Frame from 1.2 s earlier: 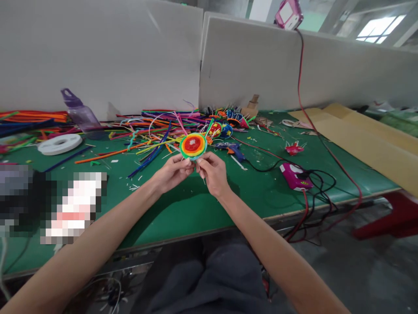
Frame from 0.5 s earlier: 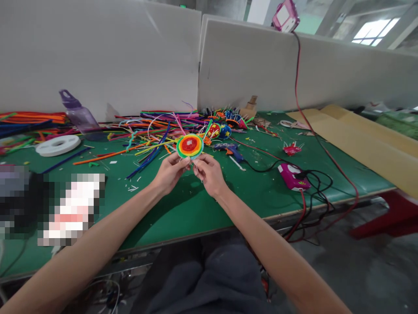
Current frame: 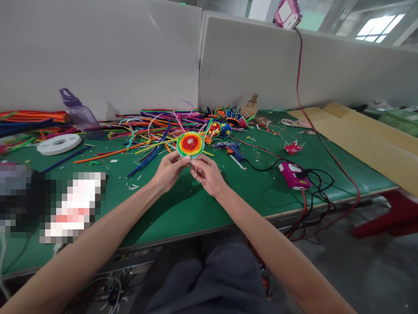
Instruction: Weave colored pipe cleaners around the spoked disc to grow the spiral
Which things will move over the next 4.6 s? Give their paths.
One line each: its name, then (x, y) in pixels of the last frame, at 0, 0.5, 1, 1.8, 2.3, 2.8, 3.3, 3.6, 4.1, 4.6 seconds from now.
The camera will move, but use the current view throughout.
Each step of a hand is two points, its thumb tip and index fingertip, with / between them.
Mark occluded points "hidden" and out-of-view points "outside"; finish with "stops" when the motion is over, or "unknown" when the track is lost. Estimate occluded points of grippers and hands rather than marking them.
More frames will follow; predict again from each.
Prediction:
rainbow spiral pipe cleaner disc: (190, 144) (191, 145) (189, 145) (193, 152) (178, 139) (184, 146) (176, 140) (175, 140) (183, 147) (186, 145)
left hand: (192, 157)/(191, 155) (191, 156)/(189, 163) (193, 158)/(192, 157) (188, 154)/(187, 161) (186, 149)/(183, 151) (189, 154)/(185, 158) (185, 152)/(183, 151) (182, 156)/(180, 152) (187, 163)/(183, 159) (182, 151)/(179, 157)
right hand: (191, 160)/(194, 164) (193, 157)/(194, 160) (190, 160)/(191, 163) (192, 162)/(201, 166) (185, 159)/(186, 152) (191, 156)/(188, 161) (195, 156)/(193, 153) (214, 146)/(211, 146) (193, 155)/(193, 155) (193, 153)/(195, 157)

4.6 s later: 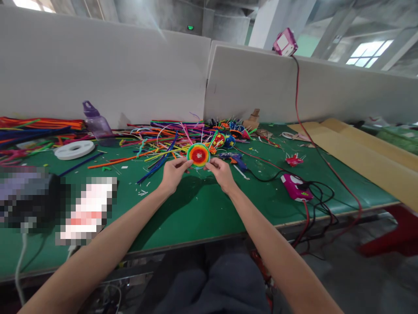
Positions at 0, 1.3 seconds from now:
rainbow spiral pipe cleaner disc: (199, 155) (206, 161)
right hand: (205, 163)/(206, 166) (201, 169)/(204, 148)

